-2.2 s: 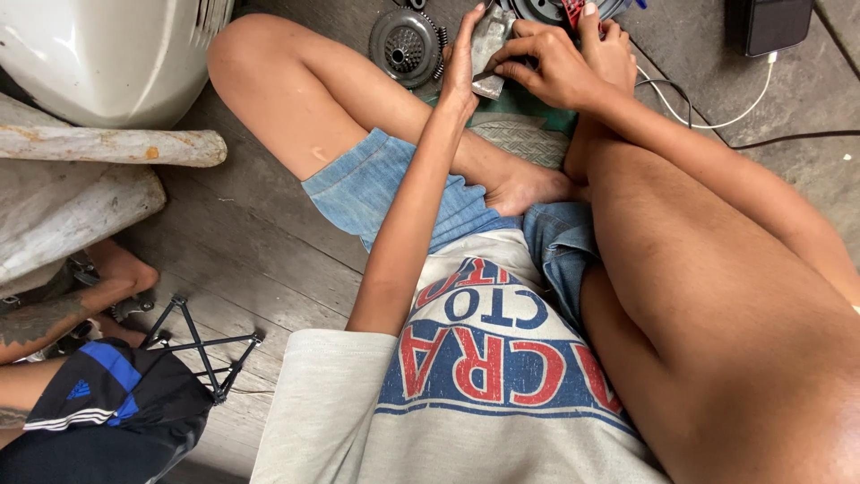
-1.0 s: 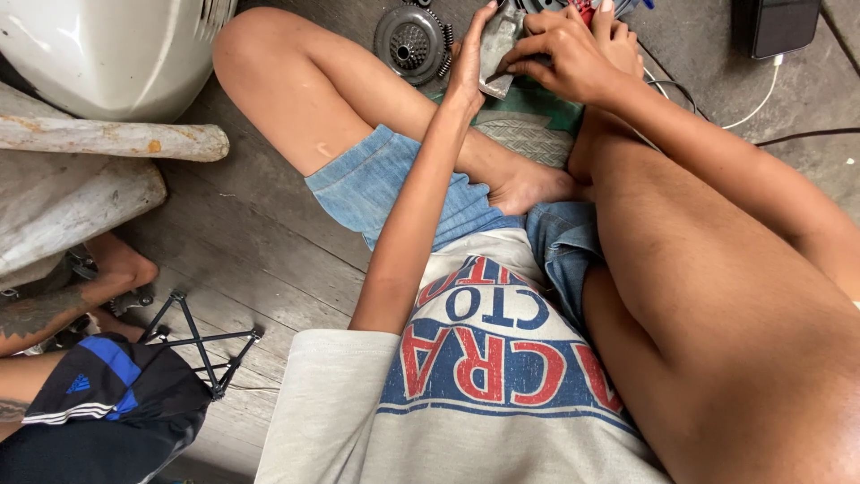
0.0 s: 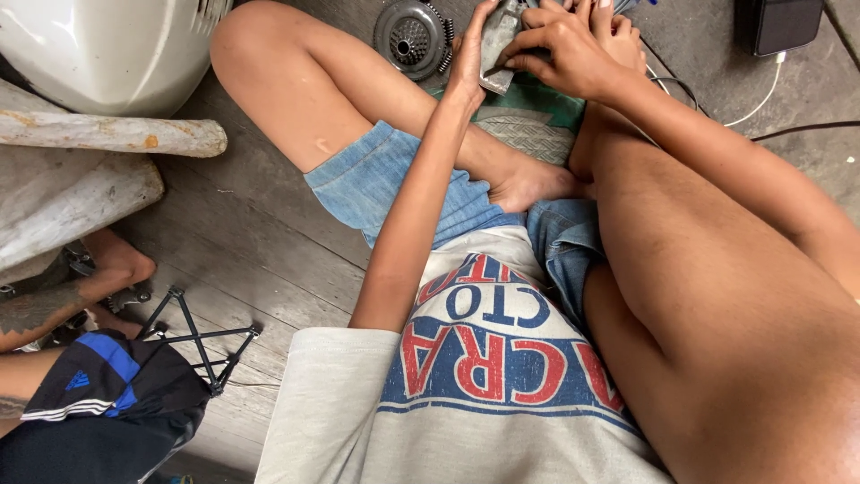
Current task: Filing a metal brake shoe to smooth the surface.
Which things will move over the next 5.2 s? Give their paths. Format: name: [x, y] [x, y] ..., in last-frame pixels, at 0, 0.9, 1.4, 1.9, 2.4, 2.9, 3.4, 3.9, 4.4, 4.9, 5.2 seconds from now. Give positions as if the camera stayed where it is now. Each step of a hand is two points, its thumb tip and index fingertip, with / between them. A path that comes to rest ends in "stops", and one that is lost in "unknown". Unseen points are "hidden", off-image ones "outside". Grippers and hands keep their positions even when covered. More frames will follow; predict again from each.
curved metal brake shoe: [499, 46] [501, 44] [501, 43] [508, 49] [478, 39] [340, 65] [194, 282] [185, 304] [194, 299] [172, 264] [201, 281]
small flat dark file: [494, 70] [505, 75] [502, 72] [510, 79] [484, 79] [355, 127] [241, 253] [282, 229] [254, 241] [222, 228] [221, 226]
left hand: [487, 9]/[506, 13] [487, 8]/[506, 17] [490, 5]/[509, 11] [496, 10]/[516, 18] [442, 6]/[485, 1] [270, 79]/[314, 0] [125, 295]/[126, 195] [132, 298]/[147, 261] [128, 294]/[141, 242] [128, 277]/[120, 214] [140, 280]/[138, 220]
right hand: [514, 62]/[509, 60] [525, 66]/[518, 63] [523, 63]/[518, 59] [527, 70]/[525, 69] [508, 66]/[500, 64] [389, 119]/[368, 114] [268, 248]/[250, 260] [325, 225]/[301, 241] [276, 233]/[256, 237] [265, 200]/[213, 220] [244, 206]/[200, 210]

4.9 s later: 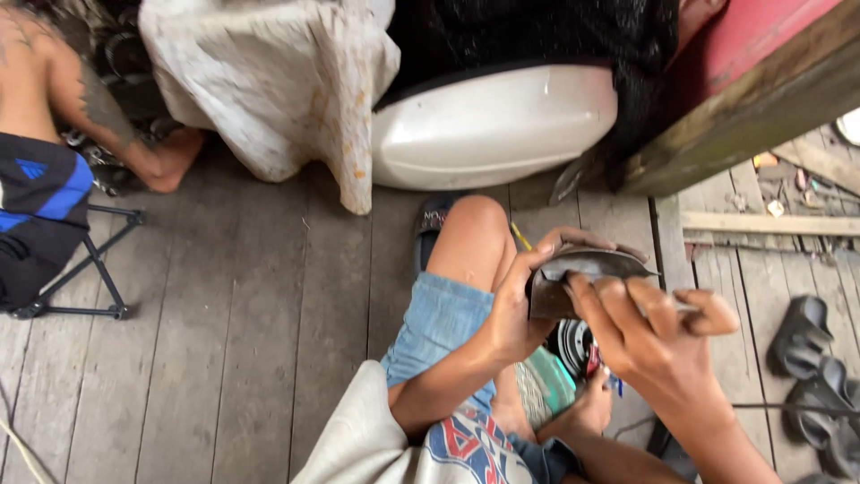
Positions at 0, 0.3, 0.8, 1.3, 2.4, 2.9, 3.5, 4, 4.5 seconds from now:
curved metal brake shoe: [578, 273] [566, 287] [584, 286] [590, 285] [602, 271] [597, 265] [587, 280] [580, 277] [574, 279]
small flat dark file: [556, 276] [564, 277] [570, 291] [574, 294] hidden hidden [586, 297] [574, 291] [588, 293]
left hand: [547, 250]/[602, 249] [548, 256]/[602, 256] [562, 266]/[613, 261] [568, 271]/[615, 262] [573, 268]/[606, 248] [582, 278]/[599, 245] [560, 268]/[579, 252] [546, 272]/[592, 234] [536, 273]/[580, 229]
right hand: [596, 295]/[582, 277] [588, 286]/[591, 271] [588, 296]/[593, 293] [592, 294]/[597, 297] [602, 287]/[605, 295] [605, 285]/[603, 295] [594, 287]/[596, 294] [601, 293]/[584, 291] [606, 287]/[602, 293]

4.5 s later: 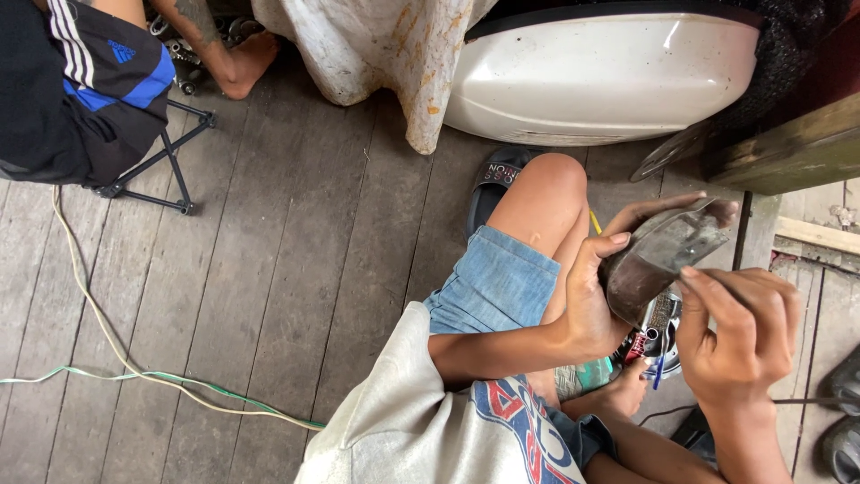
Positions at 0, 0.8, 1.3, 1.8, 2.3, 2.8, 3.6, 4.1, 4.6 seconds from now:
curved metal brake shoe: [665, 255] [659, 251] [679, 258] [676, 262] [673, 260] [688, 253] [689, 261] [683, 256] [680, 257]
small flat dark file: [671, 273] [642, 276] [634, 294] [640, 294] [645, 279] [620, 294] [663, 293] [663, 286] [653, 293]
left hand: [621, 241]/[686, 199] [622, 237]/[701, 197] [637, 242]/[730, 208] [636, 243]/[730, 214] [629, 233]/[726, 210] [640, 235]/[740, 210] [635, 236]/[740, 215] [627, 229]/[733, 209] [624, 229]/[732, 209]
right hand: [693, 270]/[691, 277] [670, 301]/[661, 286] [669, 311]/[664, 305] [667, 313]/[662, 299] [667, 311]/[659, 291] [651, 316]/[646, 302] [682, 314]/[679, 298] [689, 311]/[680, 297] [674, 310]/[672, 296]

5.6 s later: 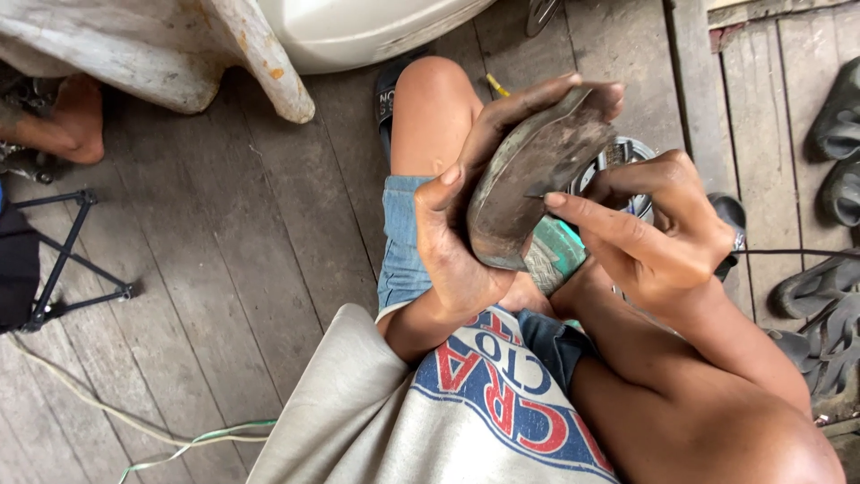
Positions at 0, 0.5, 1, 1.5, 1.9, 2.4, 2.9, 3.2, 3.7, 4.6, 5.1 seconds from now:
curved metal brake shoe: [533, 172] [535, 186] [526, 173] [544, 244] [531, 231] [494, 210] [517, 219] [523, 213] [506, 206] [506, 213] [516, 225]
small flat dark file: [536, 196] [582, 179] [607, 184] [618, 176] [615, 182] [621, 173] [616, 174] [611, 173] [615, 168] [615, 182] [618, 192]
left hand: [461, 172]/[564, 85] [464, 187]/[567, 104] [474, 189]/[548, 93] [496, 260]/[603, 202] [488, 237]/[597, 171] [434, 196]/[546, 119] [461, 213]/[559, 150] [473, 217]/[548, 123] [457, 202]/[536, 110] [442, 192]/[540, 143] [462, 244]/[546, 177]
right hand: [579, 203]/[561, 199] [600, 196]/[600, 177] [624, 199]/[647, 153] [637, 185]/[692, 138] [629, 183]/[690, 142] [642, 181]/[699, 138] [637, 184]/[695, 139] [635, 184]/[692, 139] [635, 180]/[692, 137] [634, 199]/[716, 180] [638, 204]/[702, 183]

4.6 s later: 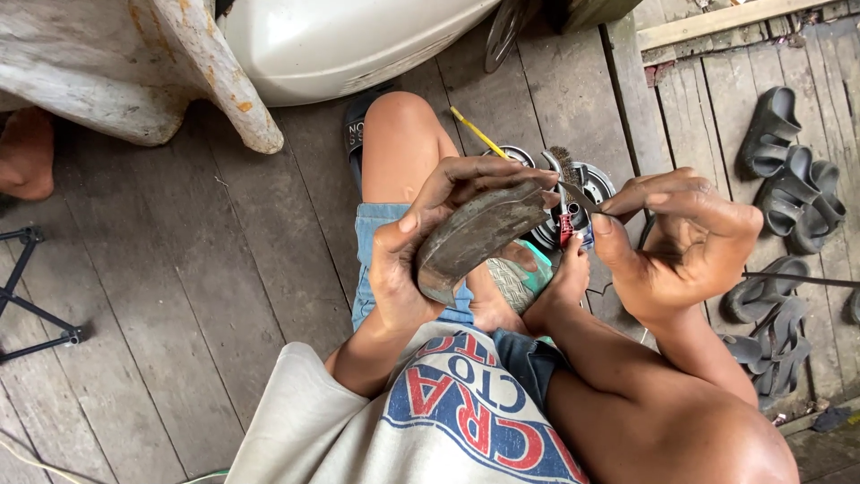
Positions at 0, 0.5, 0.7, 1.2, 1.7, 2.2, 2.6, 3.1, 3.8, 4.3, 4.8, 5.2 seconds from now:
curved metal brake shoe: [481, 231] [489, 243] [498, 264] [510, 299] [518, 295] [517, 291] [512, 280] [529, 283] [504, 306] stops
small flat dark file: [582, 200] [585, 209] [589, 225] [599, 255] [613, 252] [615, 242] [607, 238] [610, 232] [608, 221] [601, 223] [596, 221] [594, 224]
left hand: [420, 213]/[510, 166] [439, 262]/[517, 197] [450, 301]/[520, 220] [466, 351]/[535, 265] [465, 342]/[540, 253] [456, 330]/[546, 227] [452, 317]/[539, 218] [480, 286]/[566, 195] [443, 260]/[572, 205] [448, 254]/[577, 208] stops
right hand: [601, 215]/[671, 197] [605, 220]/[659, 199] [599, 237]/[625, 212] [587, 264]/[609, 243] [609, 251]/[631, 240] [620, 238]/[631, 232] [621, 228]/[629, 232] [614, 229]/[625, 225] [623, 233]/[621, 221] [608, 235]/[618, 222] stops

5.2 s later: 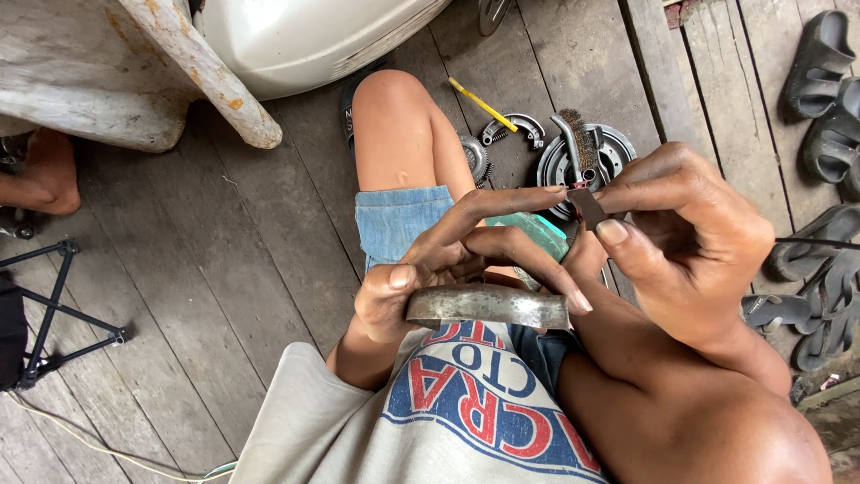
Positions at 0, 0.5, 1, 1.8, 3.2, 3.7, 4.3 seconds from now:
curved metal brake shoe: [486, 307] [503, 313] [511, 329] [490, 318] [494, 294] [510, 273] [472, 227]
small flat dark file: [587, 208] [588, 205] [598, 203] [596, 208] [590, 197] [577, 198] [578, 182]
left hand: [408, 261]/[560, 196] [438, 277]/[570, 192] [447, 284]/[577, 192] [431, 277]/[567, 205] [457, 257]/[556, 181] [508, 289]/[552, 182] [416, 191]/[522, 149]
right hand: [598, 221]/[606, 208] [602, 220]/[607, 204] [608, 217]/[616, 201] [603, 213]/[614, 200] [598, 192]/[603, 192] [593, 208]/[582, 195] [590, 195]/[592, 180]

